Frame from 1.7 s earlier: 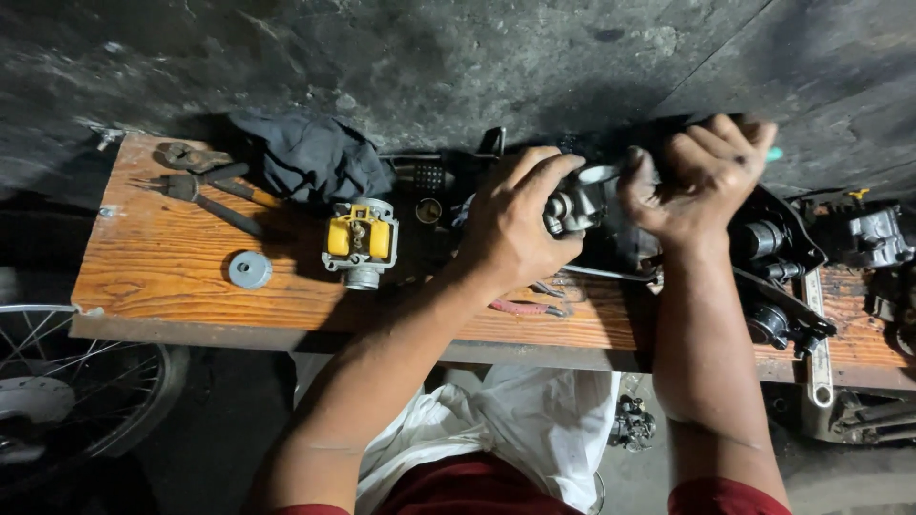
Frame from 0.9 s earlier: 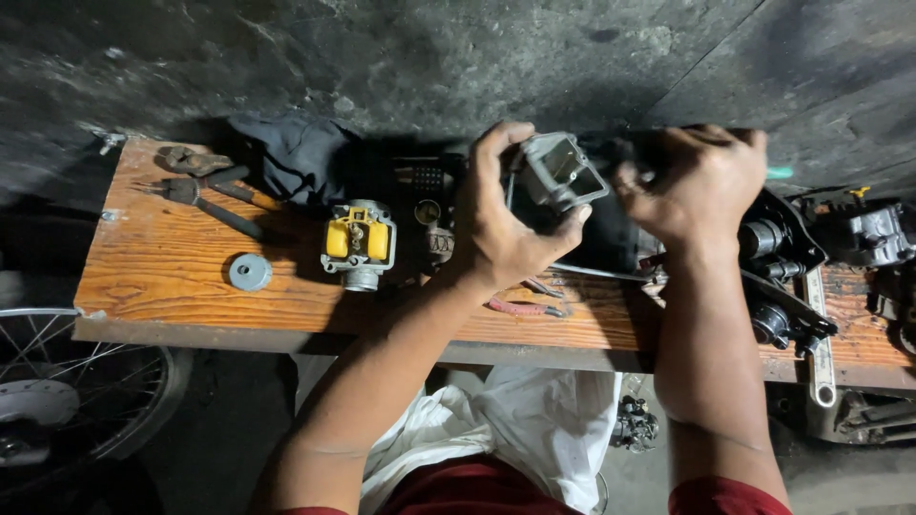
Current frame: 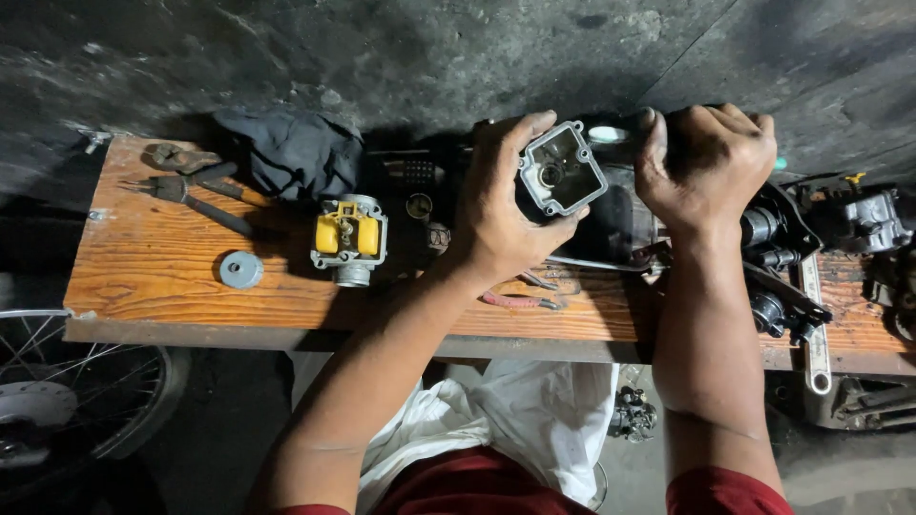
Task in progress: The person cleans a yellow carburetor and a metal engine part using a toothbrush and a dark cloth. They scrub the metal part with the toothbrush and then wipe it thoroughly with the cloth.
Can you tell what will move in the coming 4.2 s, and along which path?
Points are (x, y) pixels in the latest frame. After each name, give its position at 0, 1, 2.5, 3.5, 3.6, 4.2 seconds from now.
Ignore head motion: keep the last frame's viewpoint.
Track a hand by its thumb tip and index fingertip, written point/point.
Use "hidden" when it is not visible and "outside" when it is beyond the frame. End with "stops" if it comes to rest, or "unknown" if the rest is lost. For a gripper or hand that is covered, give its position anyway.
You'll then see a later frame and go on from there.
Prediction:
metal carburetor float bowl: (560, 170) (571, 189) (563, 171) (562, 170) (563, 171) (544, 150)
green and white toothbrush: (684, 147) (664, 155) (689, 142) (677, 147) (688, 148) (681, 144)
left hand: (582, 207)/(546, 121) (577, 216)/(560, 129) (579, 214)/(563, 129) (577, 214)/(559, 125) (581, 212)/(564, 128) (565, 193)/(534, 113)
right hand: (654, 113)/(682, 161) (644, 123)/(667, 168) (619, 130)/(646, 145) (610, 131)/(654, 164) (626, 120)/(667, 155) (607, 133)/(640, 152)

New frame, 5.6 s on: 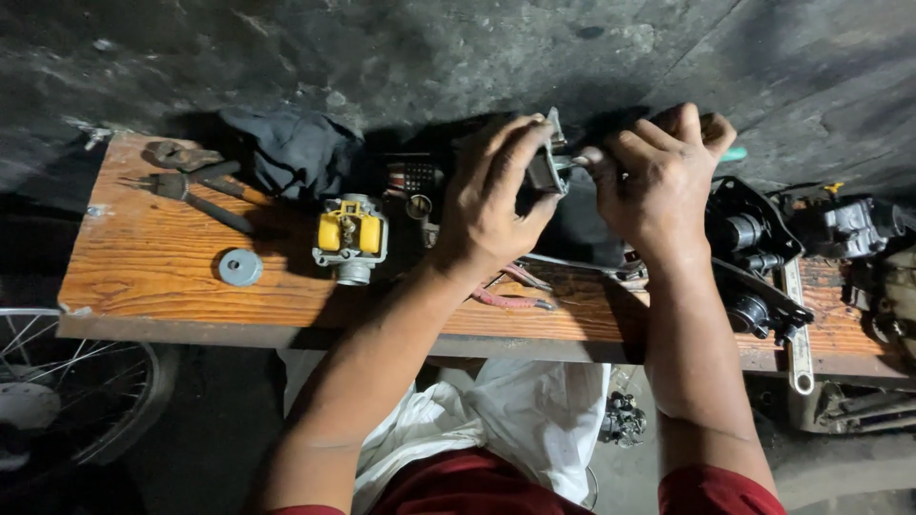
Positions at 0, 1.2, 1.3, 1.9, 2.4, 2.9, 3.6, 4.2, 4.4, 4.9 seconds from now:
metal carburetor float bowl: (545, 154) (571, 152) (566, 153) (577, 160) (576, 157) (588, 144) (591, 139) (587, 164) (581, 174) (560, 178)
green and white toothbrush: (644, 159) (645, 192) stops
dark cloth: (292, 150) (292, 150) (292, 150) (292, 150) (292, 150) (292, 150) (322, 96) (552, 194) (545, 193) (558, 205)
left hand: (557, 180)/(551, 127) (558, 183)/(605, 173) (555, 181)/(597, 168) (539, 188)/(598, 182) (537, 161)/(588, 145) (306, 110)/(275, 64) (244, 66)/(248, 36) (541, 144)/(554, 82) (532, 155)/(559, 91) (570, 181)/(569, 112)
right hand: (590, 151)/(614, 168) (596, 176)/(615, 171) (592, 163)/(598, 141) (603, 195)/(585, 128) (592, 191)/(606, 129) (605, 179)/(631, 120) (607, 167)/(635, 116) (574, 191)/(603, 140) (572, 193)/(597, 147) (573, 180)/(570, 150)

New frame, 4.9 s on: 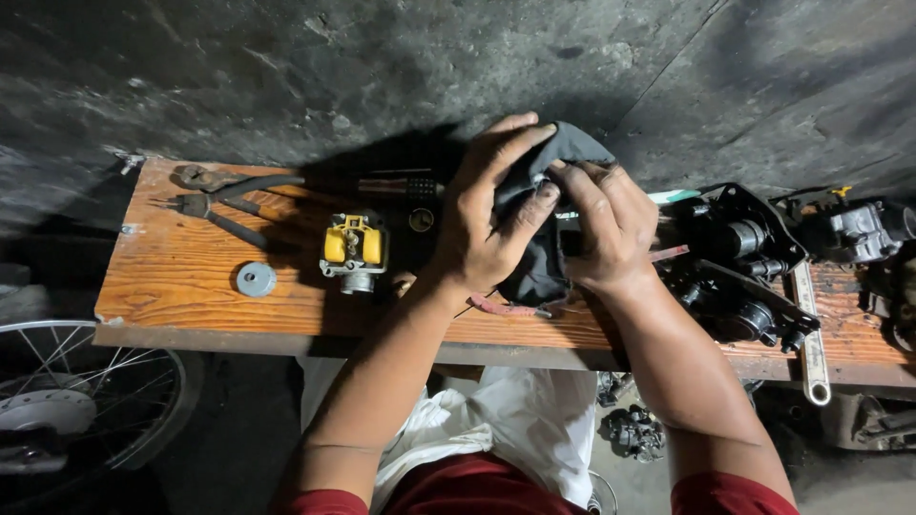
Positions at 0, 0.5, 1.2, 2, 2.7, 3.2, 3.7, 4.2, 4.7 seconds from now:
metal carburetor float bowl: (541, 189) (512, 176) (481, 178) (523, 189) (559, 198) (534, 168) (559, 174) (521, 192) hidden
dark cloth: (541, 215) (535, 208) (509, 216) (524, 213) (548, 180) (564, 182) (589, 156) (594, 172) (531, 175)
left hand: (550, 192)/(547, 128) (481, 158)/(508, 136) (451, 168)/(495, 130) (482, 177)/(519, 146) (576, 232)/(548, 147) (542, 192)/(502, 114) (551, 201)/(525, 183) (508, 194)/(494, 190) (536, 206)/(533, 205)
right hand: (555, 191)/(550, 162) (534, 201)/(595, 112) (583, 227)/(541, 213) (525, 229)/(543, 158) (588, 194)/(573, 134) (559, 187)/(562, 120) (609, 167)/(628, 128) (645, 170)/(633, 152) (589, 196)/(569, 139)

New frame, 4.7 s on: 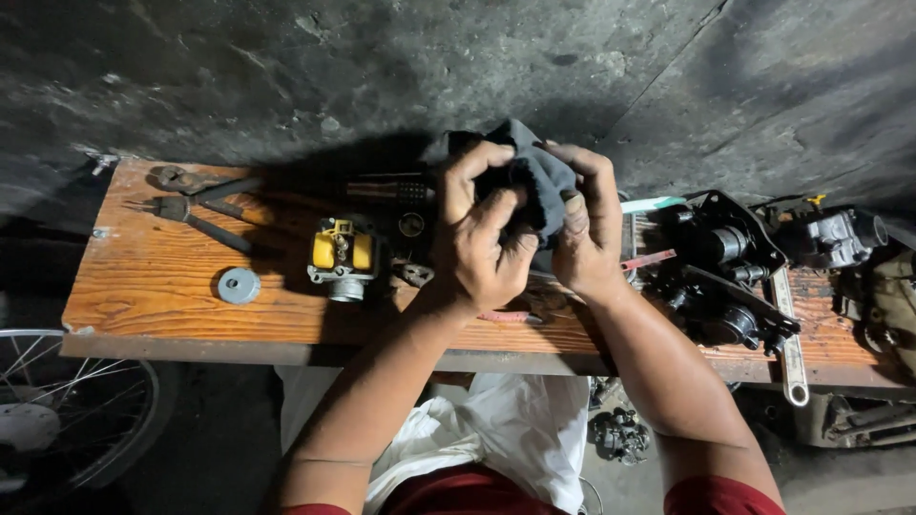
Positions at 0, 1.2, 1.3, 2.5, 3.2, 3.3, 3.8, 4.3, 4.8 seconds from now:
metal carburetor float bowl: hidden (562, 185) (563, 177) (515, 173) (520, 198) (510, 195) (484, 210) (485, 214) (483, 192)
dark cloth: (527, 179) (579, 167) (592, 172) (599, 157) (569, 187) (562, 187) (520, 221) (515, 267) (530, 213)
left hand: (531, 210)/(528, 209) (574, 231)/(585, 220) (559, 216)/(577, 203) (525, 214)/(472, 130) (516, 198)/(527, 151) (500, 188)/(517, 151) (484, 197)/(498, 167) (482, 203)/(501, 175) (442, 190)/(485, 146)
right hand: (584, 201)/(564, 144) (608, 144)/(580, 138) (623, 138)/(588, 128) (650, 144)/(636, 124) (551, 190)/(553, 181) (541, 208)/(534, 178) (502, 245)/(484, 217) (528, 229)/(500, 239) (538, 236)/(548, 177)

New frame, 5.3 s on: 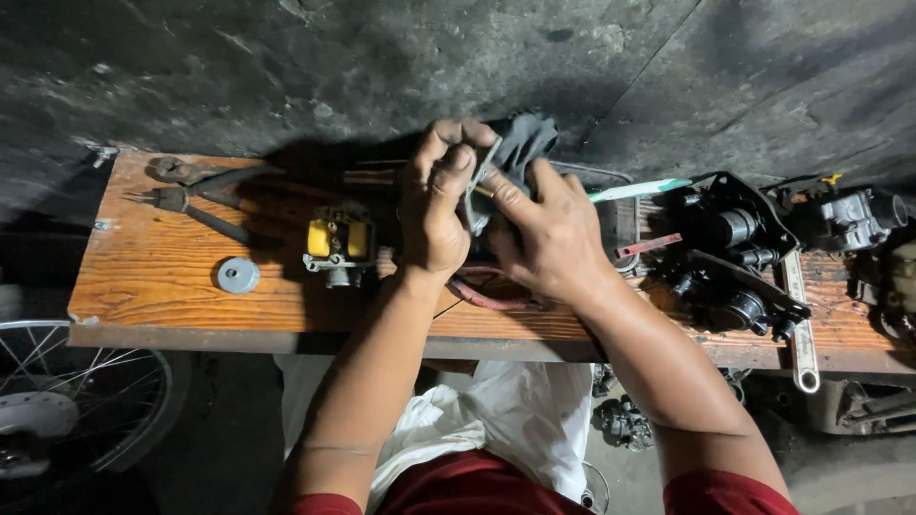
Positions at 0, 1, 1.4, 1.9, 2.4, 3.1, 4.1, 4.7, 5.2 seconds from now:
dark cloth: (518, 169) (525, 273) (490, 223) (514, 184) (494, 204) (493, 276) (514, 185) (518, 203) (512, 181)
left hand: (452, 160)/(473, 130) (481, 177)/(480, 143) (452, 179)/(467, 108) (467, 142)/(499, 123) (426, 132)/(474, 130) (449, 149)/(481, 168) (452, 168)/(484, 119) (441, 138)/(484, 132) (467, 147)/(493, 150)
right hand: (499, 221)/(473, 166) (507, 240)/(486, 228) (490, 246)/(480, 184) (515, 215)/(493, 177) (500, 238)/(486, 194) (497, 251)/(469, 238) (516, 212)/(507, 186) (522, 215)/(520, 202) (490, 222)/(484, 214)

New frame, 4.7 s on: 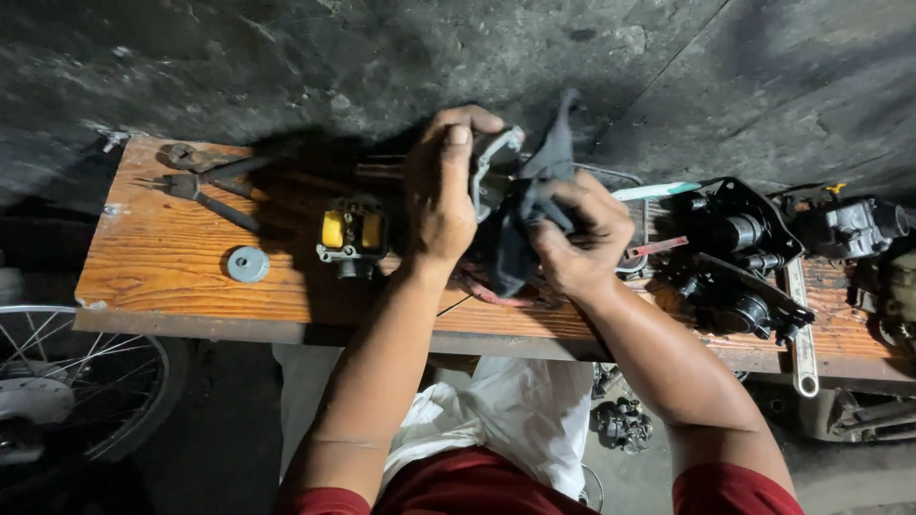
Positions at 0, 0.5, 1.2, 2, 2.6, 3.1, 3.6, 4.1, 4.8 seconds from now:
metal carburetor float bowl: (494, 169) (505, 178) (487, 167) (512, 179) (609, 175) (587, 190) (575, 200) (541, 135) (544, 172)
dark cloth: (532, 200) (528, 178) (522, 209) (519, 249) (604, 257) (572, 259) (575, 268) (580, 208) (541, 233)
left hand: (463, 132)/(504, 128) (486, 143)/(511, 147) (455, 131)/(492, 135) (484, 183)/(503, 115) (579, 221)/(569, 117) (517, 152)/(523, 182) (588, 257)/(579, 145) (540, 150)/(528, 107) (548, 176)/(547, 137)
right hand: (536, 212)/(535, 199) (504, 218)/(499, 210) (525, 231)/(535, 204) (536, 209)/(529, 214) (631, 190)/(599, 165) (623, 188)/(598, 160) (625, 169)/(593, 155) (611, 181)/(648, 152) (551, 196)/(548, 195)

